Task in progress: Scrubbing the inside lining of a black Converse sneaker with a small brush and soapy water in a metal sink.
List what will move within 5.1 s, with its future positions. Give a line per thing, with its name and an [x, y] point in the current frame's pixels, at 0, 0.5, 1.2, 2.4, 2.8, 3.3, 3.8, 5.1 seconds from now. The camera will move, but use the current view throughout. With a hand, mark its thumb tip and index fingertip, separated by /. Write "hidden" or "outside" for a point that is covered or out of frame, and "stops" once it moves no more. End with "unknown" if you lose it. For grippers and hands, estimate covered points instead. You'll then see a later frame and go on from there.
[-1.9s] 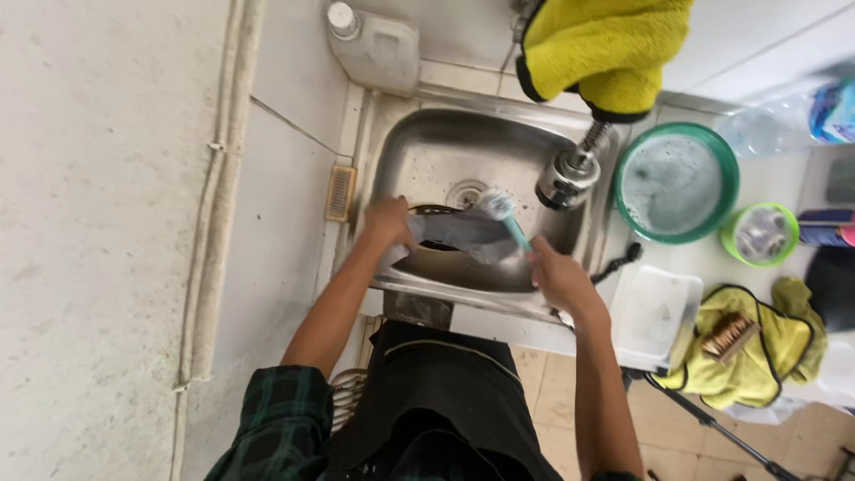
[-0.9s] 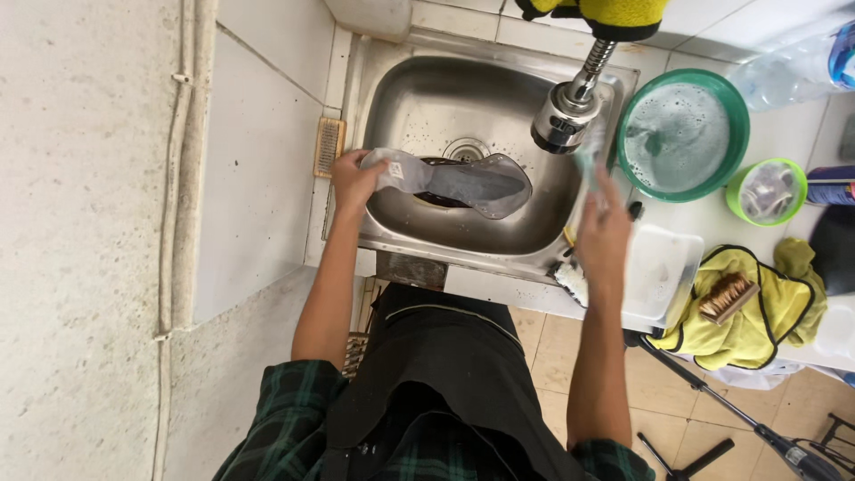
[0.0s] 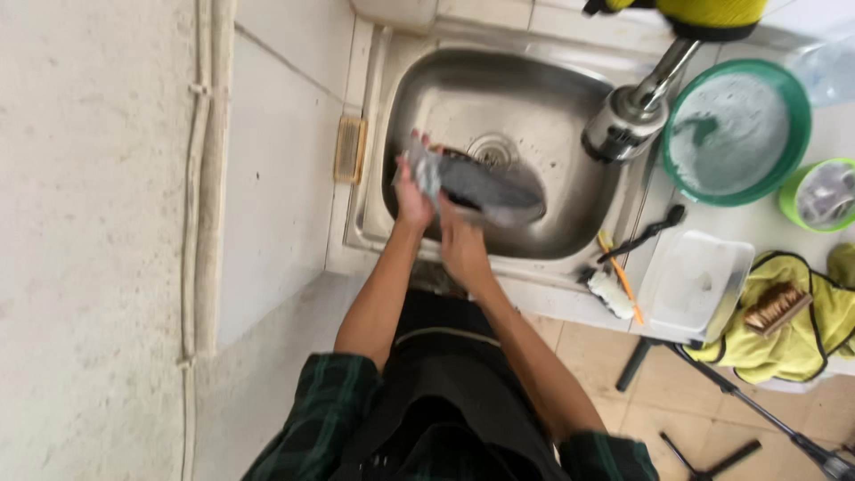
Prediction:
black Converse sneaker with grey lining: [473, 186] [473, 183] [473, 195] [476, 199] [470, 200] [472, 196] [472, 200] [497, 207]
teal-handled scrub brush: [433, 190] [432, 196] [439, 201] [425, 191] [426, 192] [432, 184] [428, 184] [559, 202]
left hand: [392, 142]/[414, 115] [377, 154]/[411, 132] [381, 160]/[410, 133] [392, 154]/[425, 144] [391, 155]/[418, 144] [386, 154]/[417, 141] [387, 161]/[418, 150] [471, 166]/[481, 162]
right hand: [440, 224]/[436, 213] [446, 233]/[436, 204] [448, 216]/[440, 205] [427, 224]/[429, 213] [429, 216]/[426, 195] [441, 209]/[433, 181] [436, 208]/[428, 183] [561, 234]/[555, 229]

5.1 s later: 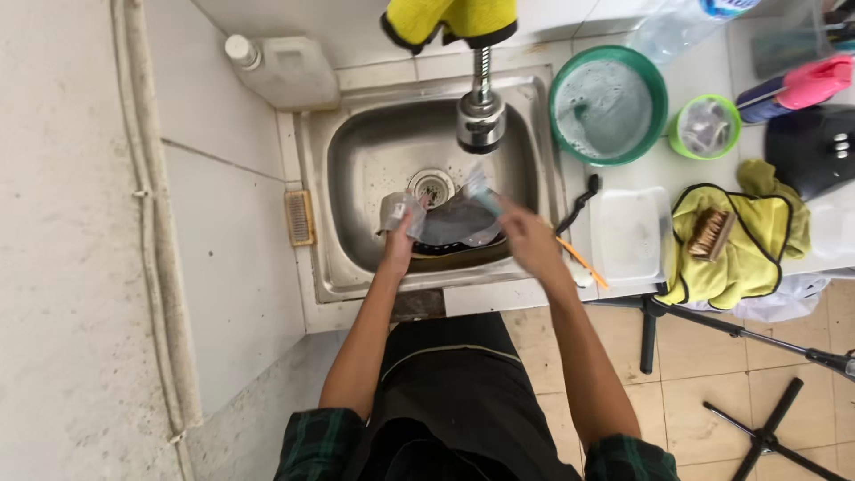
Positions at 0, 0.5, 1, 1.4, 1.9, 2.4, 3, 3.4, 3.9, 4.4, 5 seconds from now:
black Converse sneaker with grey lining: [446, 224] [445, 222] [427, 227] [415, 230] [406, 232] [406, 230] [404, 232] stops
teal-handled scrub brush: [488, 199] [589, 137] [384, 230] [360, 242] [345, 222] [352, 233] [358, 235] [366, 252] [354, 236] [342, 240] [338, 258]
left hand: [411, 196]/[421, 192] [364, 197]/[390, 182] [331, 226]/[357, 200] [319, 226]/[348, 202] [312, 234]/[337, 212] [301, 237]/[329, 212] [289, 242]/[313, 212] [289, 248]/[308, 219] [292, 248]/[314, 217] [304, 229]/[324, 213] [279, 242]/[318, 210]
right hand: [498, 224]/[494, 223] [591, 175]/[592, 149] [397, 257]/[397, 254] [378, 271]/[370, 258] [366, 250]/[351, 227] [366, 248]/[353, 229] [374, 255]/[363, 234] [378, 268]/[370, 252] [369, 257]/[362, 241] [358, 264]/[349, 246] [367, 282]/[348, 259]

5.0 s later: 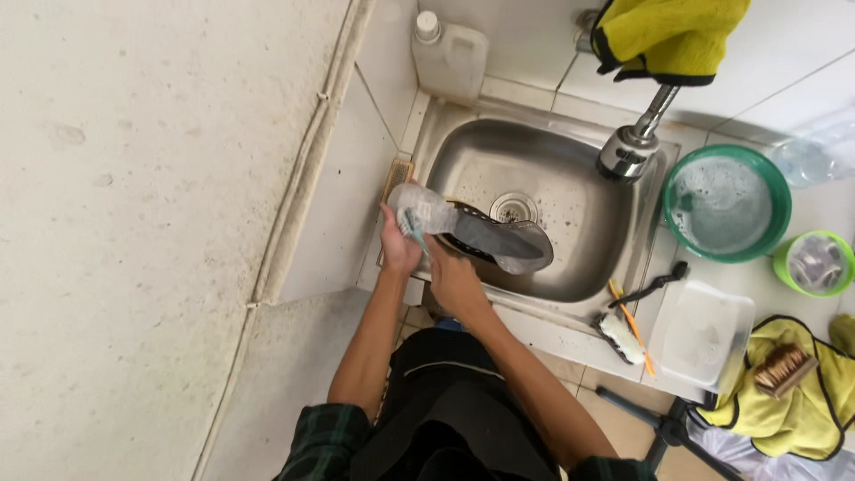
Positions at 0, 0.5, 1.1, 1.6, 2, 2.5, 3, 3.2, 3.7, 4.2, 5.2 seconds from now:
teal-handled scrub brush: [418, 235] [407, 235] [416, 203] [423, 194] [408, 222] [456, 198] [411, 222] [422, 208] [447, 197] [446, 226] [419, 221]
left hand: [378, 198]/[418, 187] [372, 201]/[417, 186] [391, 198]/[420, 180] [396, 184]/[411, 177] [387, 194]/[415, 184] [378, 194]/[409, 174] [388, 175]/[412, 170] [409, 177]/[423, 160] [413, 179]/[406, 164] [446, 180]/[432, 168] [397, 179]/[425, 170]
right hand: [435, 267]/[426, 240] [426, 265]/[415, 241] [432, 229]/[425, 204] [436, 234]/[431, 207] [431, 260]/[420, 233] [454, 217]/[445, 201] [429, 248]/[418, 227] [429, 237]/[420, 211] [462, 228]/[450, 208] [458, 243]/[449, 224] [430, 248]/[423, 224]

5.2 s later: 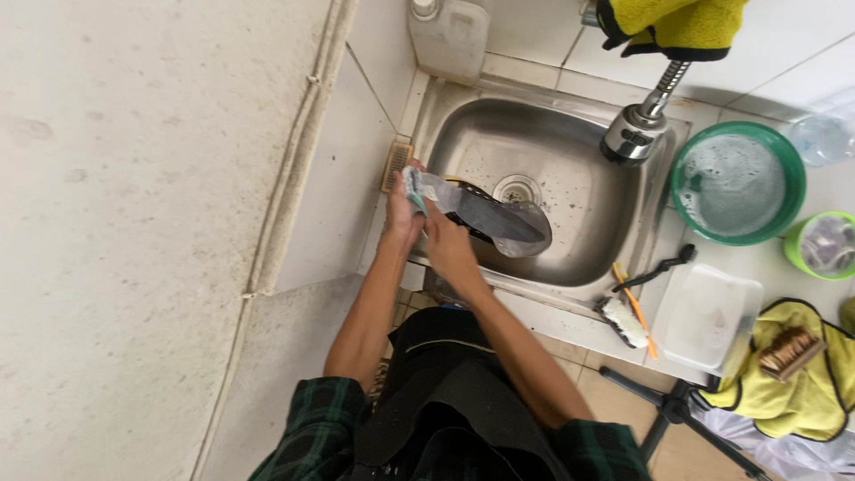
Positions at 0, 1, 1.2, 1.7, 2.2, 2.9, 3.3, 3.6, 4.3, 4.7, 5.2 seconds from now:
black Converse sneaker with grey lining: [484, 216] [483, 209] [492, 205] [487, 212] [500, 212] [501, 218] [496, 219] [502, 222] [540, 226] [538, 215] [536, 214]
teal-handled scrub brush: [418, 199] [429, 210] [450, 209] [456, 211] [480, 227] [561, 230] stops
left hand: [394, 157]/[423, 146] [390, 152]/[414, 153] [383, 152]/[410, 180] [461, 192]/[452, 175] [485, 186]/[475, 215] [505, 224]/[513, 200] [482, 219]/[479, 211] [501, 218]/[492, 202] [535, 235]/[542, 197] [556, 217]/[538, 206] [524, 204]/[545, 177]
right hand: [431, 227]/[423, 203] [444, 236]/[435, 218] [459, 230]/[453, 208] [465, 225]/[458, 216] [478, 225]/[473, 223] [600, 143]/[602, 123] [629, 26]/[619, 26] [595, 106]/[592, 95] [556, 189]/[549, 212] [554, 172]/[554, 182] [555, 179]/[546, 205]

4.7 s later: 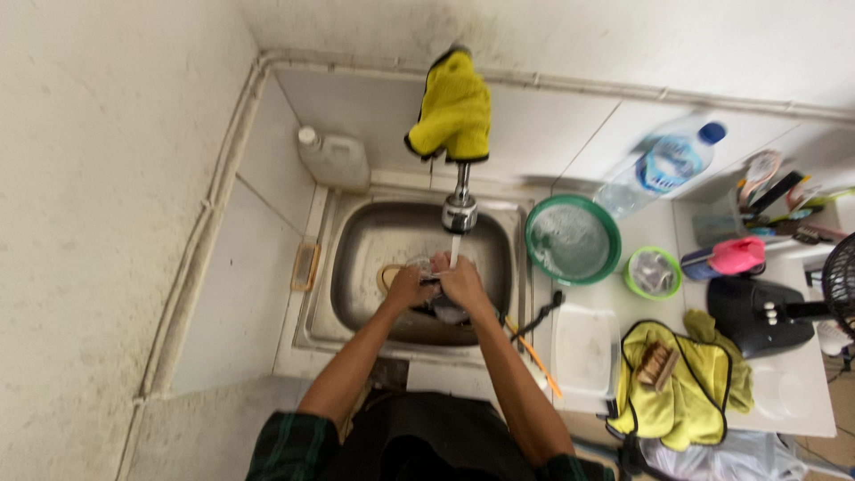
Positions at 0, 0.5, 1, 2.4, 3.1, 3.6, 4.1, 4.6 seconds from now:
black Converse sneaker with grey lining: [430, 291] [428, 290] [419, 288] [417, 293] [410, 298] [402, 289] stops
teal-handled scrub brush: [461, 303] [461, 303] [461, 303] [461, 303] [463, 286] [456, 305] [450, 300] [442, 294]
left hand: [447, 290]/[431, 284] [418, 283]/[431, 259] [471, 321]/[450, 286] [405, 279]/[407, 273] [443, 319]/[431, 282] [446, 268]/[464, 279] [420, 260]/[435, 276] [417, 260]/[426, 272]
right hand: [430, 254]/[438, 262] [433, 259]/[435, 281] [437, 264]/[443, 287] [419, 273]/[408, 295] [465, 303]/[468, 302] [468, 311]/[465, 318] [446, 291]/[452, 297] [428, 271]/[421, 275]

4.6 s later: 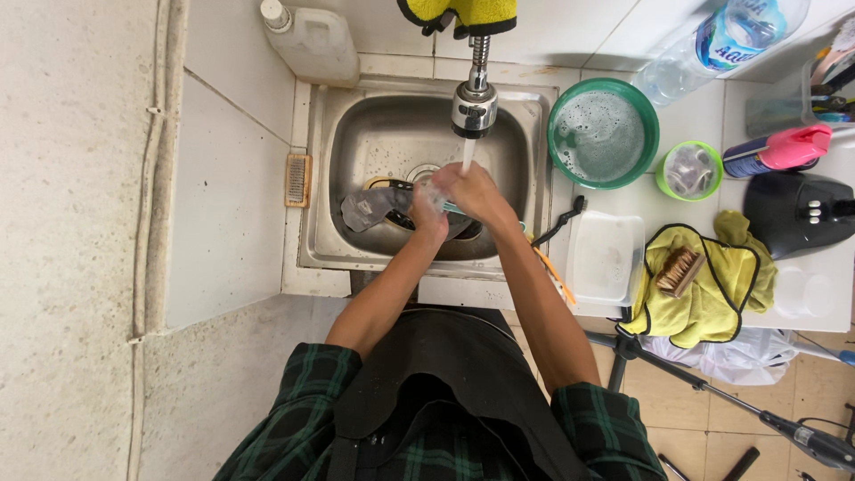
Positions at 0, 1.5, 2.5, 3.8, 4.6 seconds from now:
teal-handled scrub brush: [452, 207] [439, 190] [457, 206] [397, 152] [388, 150]
left hand: [422, 168]/[432, 182] [404, 185]/[417, 191] [460, 239]/[460, 222] [432, 227]/[413, 173] [417, 237]/[404, 164]
right hand: [435, 182]/[426, 186] [459, 179]/[454, 184] [479, 229]/[477, 234] [415, 205]/[417, 211] [403, 216]/[403, 214]

